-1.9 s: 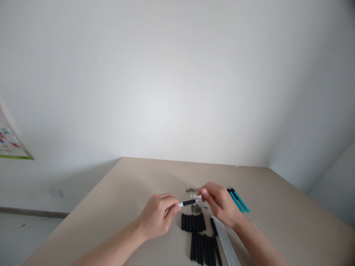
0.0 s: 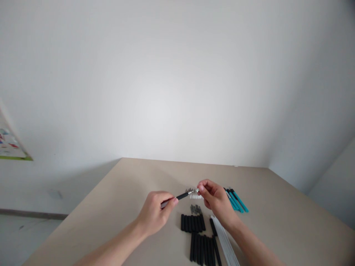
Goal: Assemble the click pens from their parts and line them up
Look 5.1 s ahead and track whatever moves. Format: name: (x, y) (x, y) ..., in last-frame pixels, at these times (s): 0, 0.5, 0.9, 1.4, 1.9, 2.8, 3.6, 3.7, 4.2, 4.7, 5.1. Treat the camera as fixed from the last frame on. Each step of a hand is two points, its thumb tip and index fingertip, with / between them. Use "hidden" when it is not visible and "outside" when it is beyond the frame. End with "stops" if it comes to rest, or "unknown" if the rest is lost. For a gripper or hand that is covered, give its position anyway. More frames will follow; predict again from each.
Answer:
white click pen with black grip: (175, 199) (176, 202) (176, 199) (178, 202) (179, 204) (182, 196) (182, 194) (183, 194) (186, 197) stops
left hand: (177, 198)/(170, 213) (178, 200)/(170, 215) (178, 200)/(174, 211) (179, 204)/(181, 207) (179, 205)/(178, 207) (172, 192)/(169, 204) (173, 190)/(171, 199) (174, 191)/(173, 196) (179, 198)/(181, 204) (174, 191)/(176, 210) (177, 193)/(176, 204)
right hand: (198, 184)/(198, 190) (196, 186)/(196, 192) (191, 191)/(191, 194) (193, 193)/(197, 207) (192, 196)/(201, 212) (198, 190)/(207, 204) (198, 193)/(207, 207) (198, 192)/(208, 207) (200, 190)/(211, 205) (202, 191)/(207, 203) (201, 191)/(213, 205)

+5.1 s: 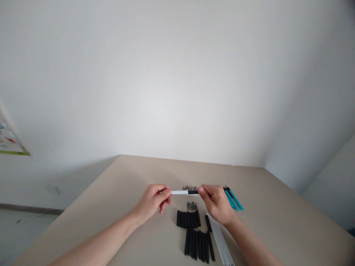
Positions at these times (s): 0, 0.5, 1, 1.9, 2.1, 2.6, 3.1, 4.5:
white click pen with black grip: (183, 192) (173, 196) (169, 210) (154, 192) (149, 193) (149, 194) (148, 193) (151, 185)
teal pen barrel: (236, 199) (236, 199) (236, 199) hidden hidden hidden hidden (186, 198)
left hand: (174, 190)/(172, 200) (170, 183)/(168, 175) (174, 192)/(174, 181) (155, 181)/(155, 179) (152, 181)/(152, 179) (152, 184)/(151, 181) (151, 185)/(152, 181) (174, 196)/(177, 196)
right hand: (197, 188)/(209, 202) (179, 212)/(191, 226) (195, 186)/(196, 201) (218, 173)/(215, 185) (231, 172)/(226, 180) (235, 181)/(234, 176) (231, 189)/(230, 188) (185, 202)/(182, 198)

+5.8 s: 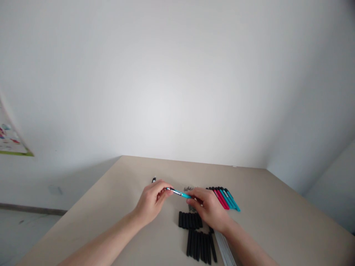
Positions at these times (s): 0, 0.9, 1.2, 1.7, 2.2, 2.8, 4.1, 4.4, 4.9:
teal pen barrel: (182, 194) (183, 192) (179, 197) (177, 203) (178, 195) (180, 194) (182, 198) (181, 194) (177, 194)
small white click insert: hidden hidden hidden hidden (202, 195) (193, 189) hidden hidden hidden
left hand: (171, 191)/(173, 193) (172, 197)/(173, 196) (174, 200)/(179, 199) (172, 197)/(180, 198) (172, 199)/(177, 198) (173, 200)/(176, 200) (173, 204)/(177, 205) (173, 202)/(175, 204) (175, 201)/(175, 202)
right hand: (188, 199)/(186, 201) (191, 195)/(193, 202) (189, 198)/(186, 202) (202, 207)/(196, 205) (205, 194)/(200, 192) (196, 189)/(195, 193) (191, 195)/(190, 195) (199, 189)/(195, 190) (202, 206)/(199, 206)

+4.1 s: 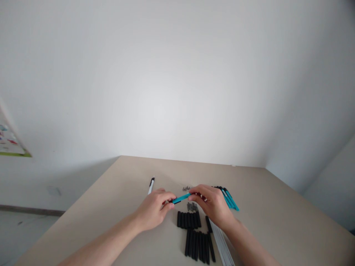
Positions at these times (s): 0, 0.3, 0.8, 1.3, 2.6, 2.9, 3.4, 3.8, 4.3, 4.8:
teal pen barrel: (181, 198) (179, 194) (175, 194) (177, 196) (179, 198) (180, 200) (182, 202) stops
white ink refill: hidden hidden hidden hidden hidden hidden (211, 203) (196, 188) (194, 195) (195, 197)
right hand: (190, 195)/(189, 195) (197, 189)/(193, 190) (201, 206)/(198, 206) (215, 208)/(218, 213) (214, 216)/(214, 213) (214, 210)/(215, 209) (208, 189)/(208, 190) (199, 190)/(195, 190) (196, 197)/(192, 197) (191, 206)/(189, 200)

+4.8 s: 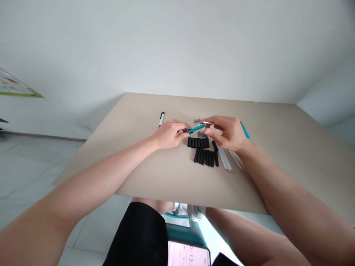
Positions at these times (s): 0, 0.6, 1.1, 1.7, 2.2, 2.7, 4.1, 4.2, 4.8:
teal pen barrel: (195, 129) (202, 137) (209, 134) (209, 134) (209, 134) (209, 134) (200, 122) (199, 120) (197, 122)
white ink refill: (209, 123) (209, 127) (210, 125) (213, 124) (217, 122) (217, 121) (212, 115) (212, 115) (209, 120)
left hand: (188, 134)/(191, 133) (196, 143)/(196, 145) unknown
right hand: (203, 130)/(201, 127) (204, 130)/(203, 132) (206, 129)/(206, 132) (209, 126)/(208, 129) (210, 124)/(209, 127) (211, 124)/(210, 127) (212, 118)/(206, 121) (216, 116)/(209, 123) (219, 122)/(209, 126)

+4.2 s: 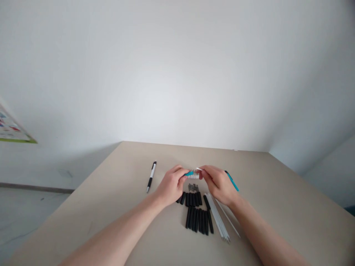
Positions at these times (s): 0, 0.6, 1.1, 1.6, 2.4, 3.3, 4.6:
teal pen barrel: (189, 174) (186, 175) (186, 175) (181, 171) hidden hidden hidden
white ink refill: (199, 168) (197, 173) (197, 171) (197, 168) hidden (194, 173) (195, 175)
left hand: (187, 175)/(193, 175) (190, 176)/(192, 177) (188, 175)/(191, 174) (185, 172)/(185, 173) (191, 179)/(192, 181) stops
right hand: (203, 171)/(198, 176) (206, 176)/(199, 179) (199, 178)/(187, 177) (204, 167)/(203, 170) (195, 174)/(195, 178) (200, 180)/(203, 186) (200, 182)/(205, 186)

